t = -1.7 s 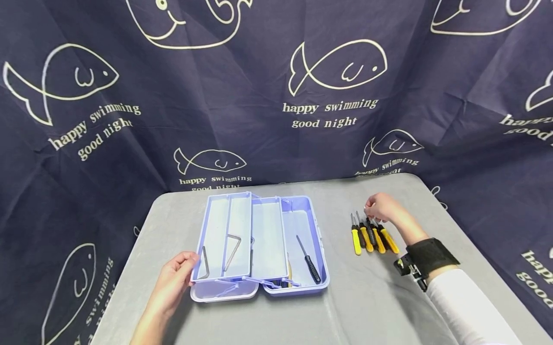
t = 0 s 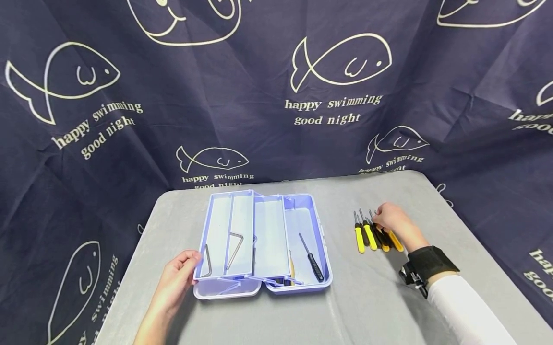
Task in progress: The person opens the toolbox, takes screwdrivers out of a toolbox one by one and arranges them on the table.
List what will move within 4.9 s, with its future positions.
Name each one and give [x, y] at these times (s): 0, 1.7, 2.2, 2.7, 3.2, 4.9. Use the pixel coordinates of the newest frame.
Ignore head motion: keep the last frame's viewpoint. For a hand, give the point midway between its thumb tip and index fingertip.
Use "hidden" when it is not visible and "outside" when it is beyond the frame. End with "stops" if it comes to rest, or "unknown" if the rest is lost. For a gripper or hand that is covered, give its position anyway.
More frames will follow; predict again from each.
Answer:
black-handled screwdriver: [312, 259] hidden [308, 252] [312, 222] [371, 218] hidden

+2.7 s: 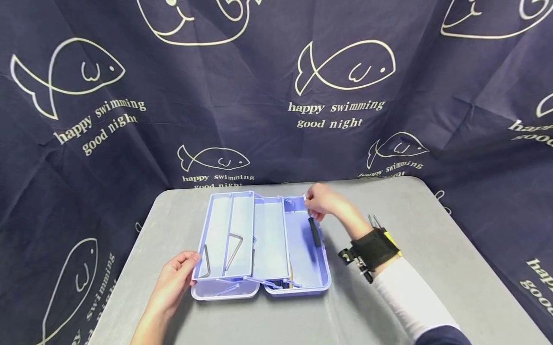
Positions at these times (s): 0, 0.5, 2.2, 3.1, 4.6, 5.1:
black-handled screwdriver: [313, 224] [372, 222] hidden [393, 238] stops
left hand: [195, 261] [196, 260] [189, 258] [195, 260] [192, 250] unknown
right hand: [307, 210] [366, 205] unknown

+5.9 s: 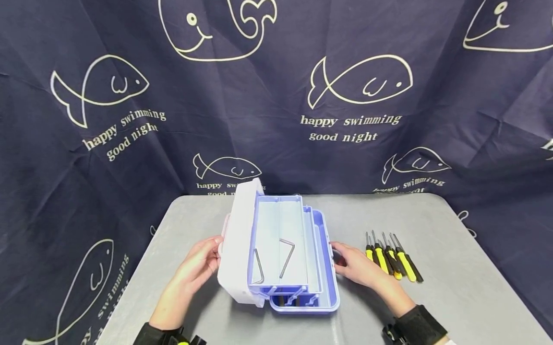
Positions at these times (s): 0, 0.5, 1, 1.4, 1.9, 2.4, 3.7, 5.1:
lavender toolbox with white lid and pink handle: [281, 252] [290, 251] [296, 252] [301, 254] [305, 257] stops
left hand: [222, 244] [240, 241] [259, 239] [276, 239] [294, 243] [293, 236] [310, 269] [310, 269]
right hand: [326, 257] [326, 258] [332, 258] [337, 257] [340, 256] [340, 246] [332, 244] [330, 246]

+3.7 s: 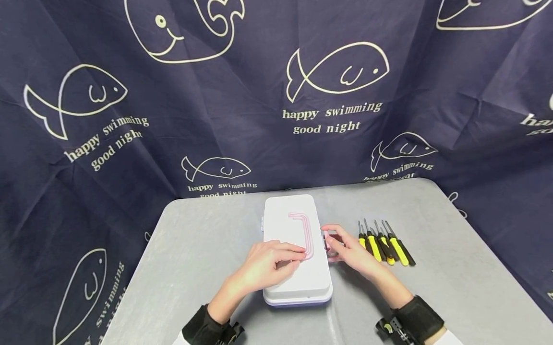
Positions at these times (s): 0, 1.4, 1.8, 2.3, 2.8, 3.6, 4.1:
left hand: [299, 263] [298, 262] [298, 263] [281, 255] [253, 282] [261, 307] [247, 290]
right hand: [322, 236] [320, 238] [321, 239] [322, 230] [310, 201] [309, 201] [321, 208]

